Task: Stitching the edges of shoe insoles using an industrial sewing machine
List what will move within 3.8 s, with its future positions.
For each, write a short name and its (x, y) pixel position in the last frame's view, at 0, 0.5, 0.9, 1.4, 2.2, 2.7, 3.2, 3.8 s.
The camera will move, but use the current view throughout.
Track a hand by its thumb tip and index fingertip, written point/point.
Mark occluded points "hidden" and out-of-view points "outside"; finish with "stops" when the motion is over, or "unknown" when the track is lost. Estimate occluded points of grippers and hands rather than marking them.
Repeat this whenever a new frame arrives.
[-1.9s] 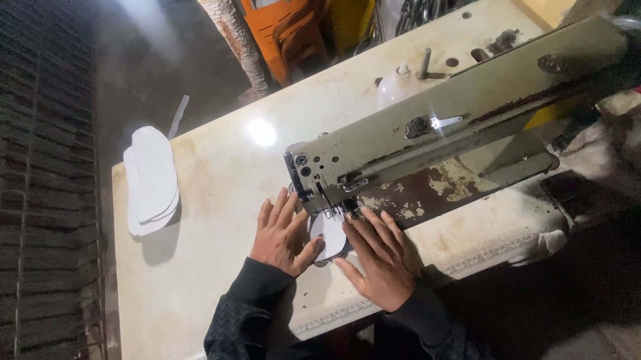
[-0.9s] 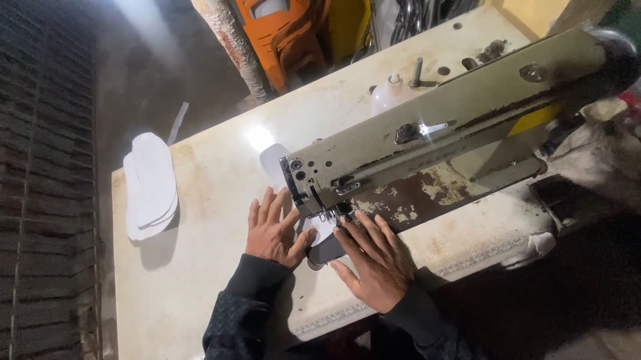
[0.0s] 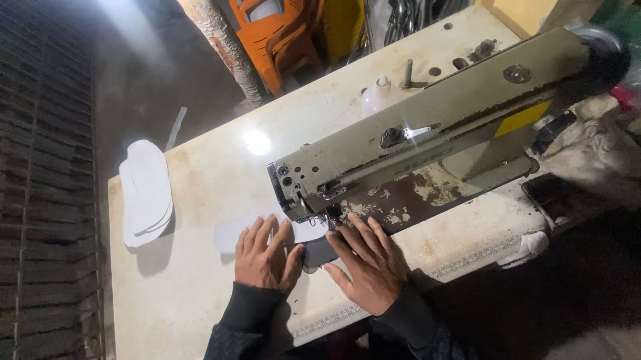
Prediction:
white insole: (270, 230) (294, 262) (319, 270) (315, 257) (309, 235) (307, 220) (304, 209) (296, 189)
left hand: (301, 250)/(287, 222) (317, 296)/(300, 261) (328, 317)/(329, 288) (329, 304)/(319, 271) (330, 285)/(319, 252) (328, 271)/(310, 234) (321, 252)/(306, 224) (314, 238)/(298, 207)
right hand: (326, 265)/(329, 233) (327, 266)/(329, 232) (333, 261)/(333, 231) stops

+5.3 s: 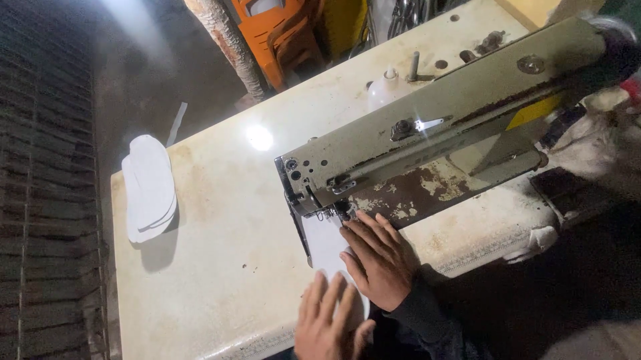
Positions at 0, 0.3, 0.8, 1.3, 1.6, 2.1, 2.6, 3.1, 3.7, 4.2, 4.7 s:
white insole: (334, 262) (332, 256) (325, 243) (322, 230) (320, 220) (314, 205) (307, 189) (297, 180) (267, 215) (301, 265) (316, 276)
left hand: (377, 323)/(351, 285) (368, 319)/(353, 287) (350, 301)/(334, 263) (343, 286)/(317, 240) (338, 275)/(313, 230) (330, 259)/(306, 221) (325, 244)/(300, 199) (319, 232)/(296, 208) (310, 253)/(293, 217) (317, 287)/(301, 258) (322, 311)/(312, 286)
right hand: (342, 252)/(341, 231) (344, 254)/(342, 229) (341, 256)/(338, 230) (341, 255)/(339, 230) (338, 258)/(339, 232) (341, 259)/(337, 239) (340, 260)/(338, 234) (340, 261)/(336, 234) (341, 262)/(337, 238) (339, 264)/(335, 234) (334, 329)/(317, 287)

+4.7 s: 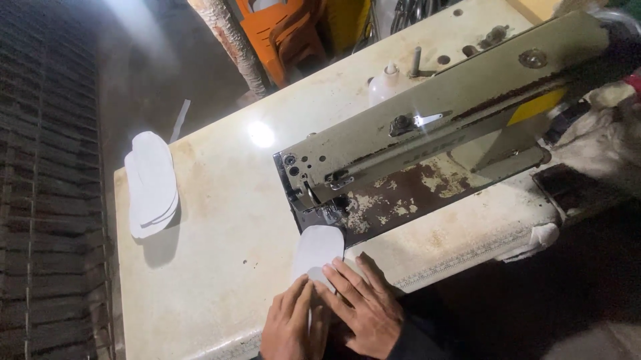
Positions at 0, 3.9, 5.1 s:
white insole: (316, 272) (298, 164) (298, 164)
white insole: hidden (267, 352) (342, 273)
left hand: (321, 306)/(311, 282) (245, 349)/(198, 329) (319, 251)/(322, 230)
right hand: (333, 324)/(316, 283) (310, 337)/(297, 315) (348, 271)/(337, 249)

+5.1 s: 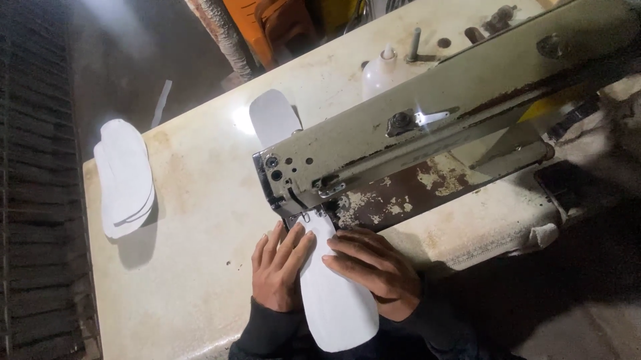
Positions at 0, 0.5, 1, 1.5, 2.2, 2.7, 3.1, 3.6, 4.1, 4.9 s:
white insole: (281, 143) (283, 142) (267, 150) (104, 157) (116, 176) stops
white insole: (330, 282) (327, 270) (321, 256) (313, 244) (301, 225) (306, 214) (305, 203) (296, 189) (282, 187) (254, 221)
left hand: (307, 256)/(309, 234) (280, 221)/(284, 192) (248, 196)/(244, 176) (73, 217)/(65, 192) (322, 275)/(302, 228) (321, 268)/(299, 223) (316, 257)/(294, 212) (312, 246)/(290, 206) (308, 235)/(288, 202) (308, 256)/(287, 227)
right hand: (337, 281)/(325, 258) (331, 306)/(323, 250) (362, 288)/(325, 257) (336, 292)/(321, 258) (335, 279)/(322, 250) (330, 267)/(335, 235) (327, 272)/(331, 234) (324, 270)/(327, 230) (318, 272)/(320, 231) (317, 271)/(318, 230)

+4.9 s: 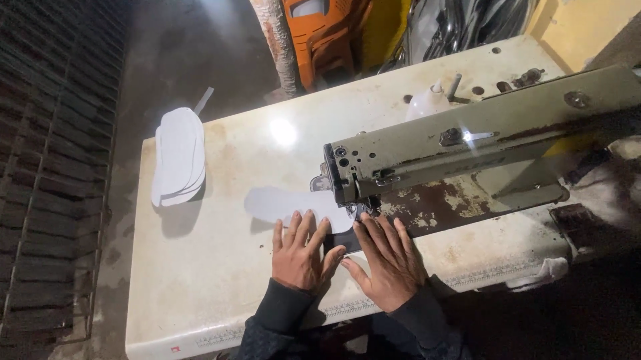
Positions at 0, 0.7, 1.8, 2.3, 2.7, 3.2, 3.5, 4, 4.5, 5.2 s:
white insole: (299, 208) (307, 233) (335, 240) (336, 229) (335, 218) (334, 204) (333, 195) (330, 183) (318, 179) (312, 246)
left hand: (342, 247)/(327, 219) (340, 265)/(327, 230) (326, 292)/(334, 268) (347, 289)/(342, 264) (347, 275)/(343, 253) (348, 258)/(342, 242) (350, 247)/(340, 236) (346, 237)/(332, 206) (342, 229)/(330, 207) (337, 260)/(342, 237)
right hand: (344, 265)/(356, 224) (345, 261)/(360, 222) (356, 256)/(358, 228) (356, 257)/(361, 226) (355, 257)/(362, 226) (354, 256)/(363, 225) (354, 257)/(363, 224) (355, 257)/(364, 225) (355, 257)/(365, 226) (363, 254)/(357, 229)

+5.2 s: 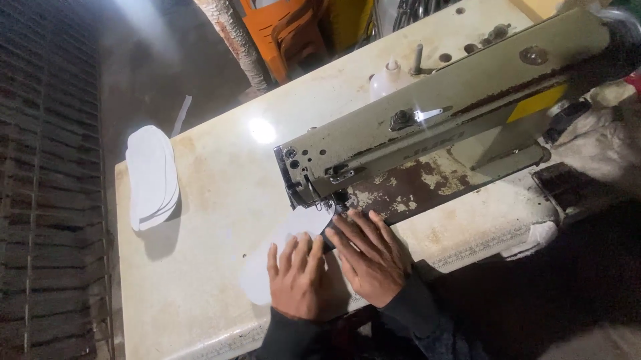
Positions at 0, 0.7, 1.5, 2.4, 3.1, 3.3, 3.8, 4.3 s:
white insole: (286, 251) (319, 253) (316, 227) (311, 200) (299, 174) (292, 178) (277, 230) (320, 248)
left hand: (317, 259)/(317, 236) (320, 280)/(306, 259) (337, 283)/(324, 253) (321, 251)/(310, 223) (301, 215)/(305, 190) (301, 216)/(302, 187) (317, 247)/(303, 222) (344, 308)/(335, 273)
right hand: (339, 251)/(328, 228) (329, 270)/(328, 236) (341, 251)/(331, 229) (335, 257)/(331, 234) stops

